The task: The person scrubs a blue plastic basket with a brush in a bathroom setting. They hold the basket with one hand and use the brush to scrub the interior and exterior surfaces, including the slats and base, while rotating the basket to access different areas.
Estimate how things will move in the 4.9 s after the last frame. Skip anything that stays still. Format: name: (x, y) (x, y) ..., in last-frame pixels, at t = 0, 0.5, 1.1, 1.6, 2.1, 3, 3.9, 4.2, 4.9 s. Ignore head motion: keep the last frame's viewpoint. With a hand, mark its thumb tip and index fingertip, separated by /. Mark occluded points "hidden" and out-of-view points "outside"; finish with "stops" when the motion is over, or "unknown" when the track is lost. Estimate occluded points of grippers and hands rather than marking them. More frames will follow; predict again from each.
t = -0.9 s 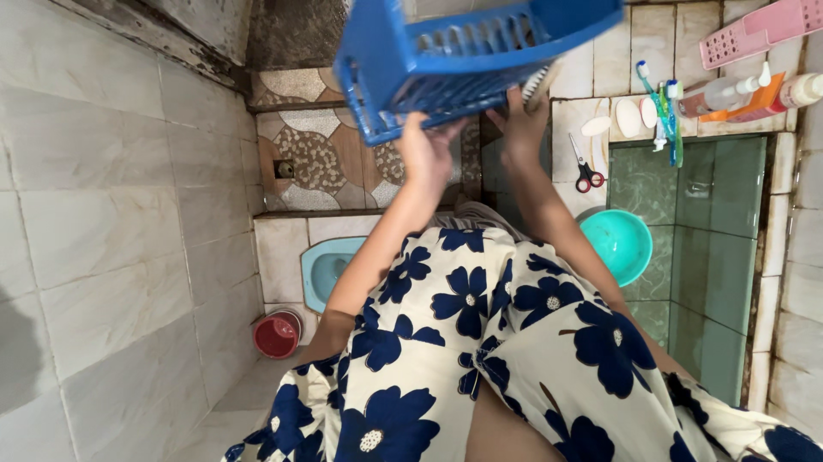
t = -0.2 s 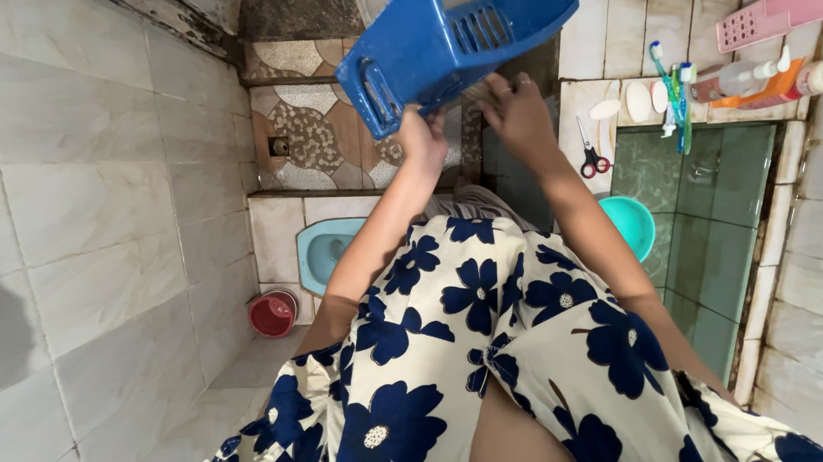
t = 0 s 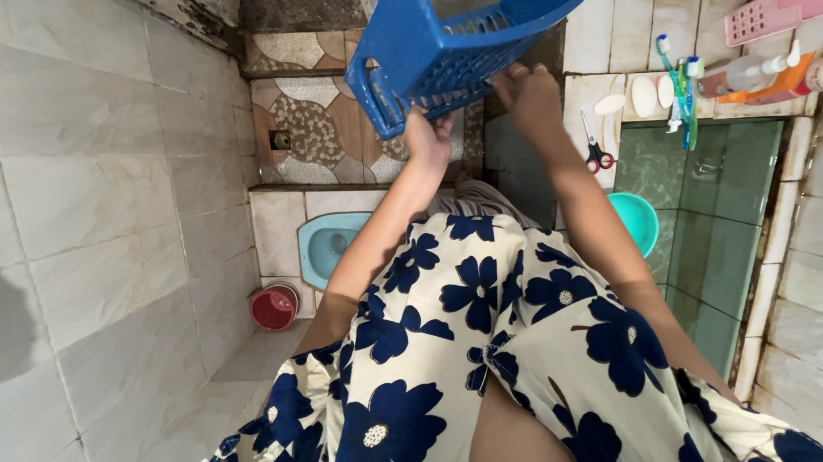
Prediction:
blue plastic basket: (446, 54) (452, 57) (455, 61) (464, 60) (483, 44) (518, 65) (536, 60) (497, 51) (496, 72)
white scrub brush: (492, 87) (497, 95) (495, 100) (489, 103) (485, 102) (522, 119) (500, 127) (517, 130) (567, 42)
left hand: (423, 107)/(420, 97) (425, 112)/(428, 101) (427, 116)/(435, 103) (430, 115)/(443, 108) (437, 94)/(460, 91) (387, 102)/(442, 75) (408, 79)/(441, 53) (426, 83)/(399, 64) (462, 76)/(430, 44)
right hand: (494, 83)/(501, 72) (487, 95)/(493, 89) (489, 105)/(488, 95) (493, 106)/(488, 94) (496, 103)/(488, 95) (508, 125)/(507, 96) (498, 137)/(511, 113) (532, 139)/(527, 121) (572, 65)/(550, 47)

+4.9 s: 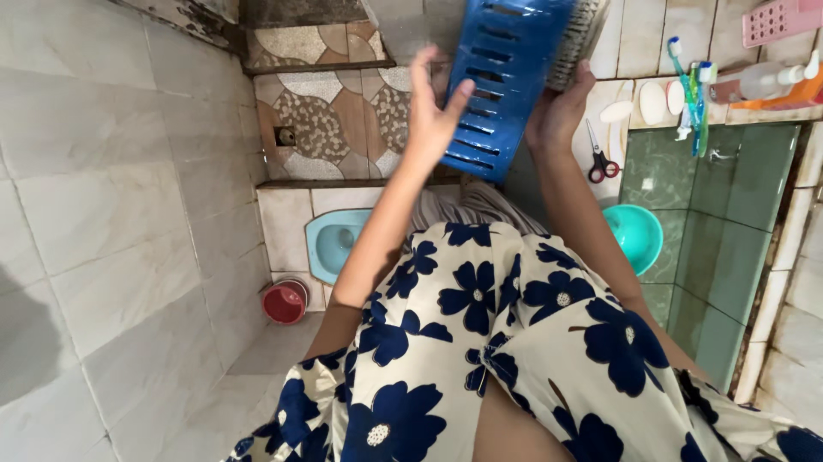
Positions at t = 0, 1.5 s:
blue plastic basket: (504, 74) (475, 72)
white scrub brush: (579, 41) (594, 33)
left hand: (469, 80)/(435, 47) (490, 152)/(497, 70)
right hand: (584, 65)/(561, 46) (571, 98)/(603, 56)

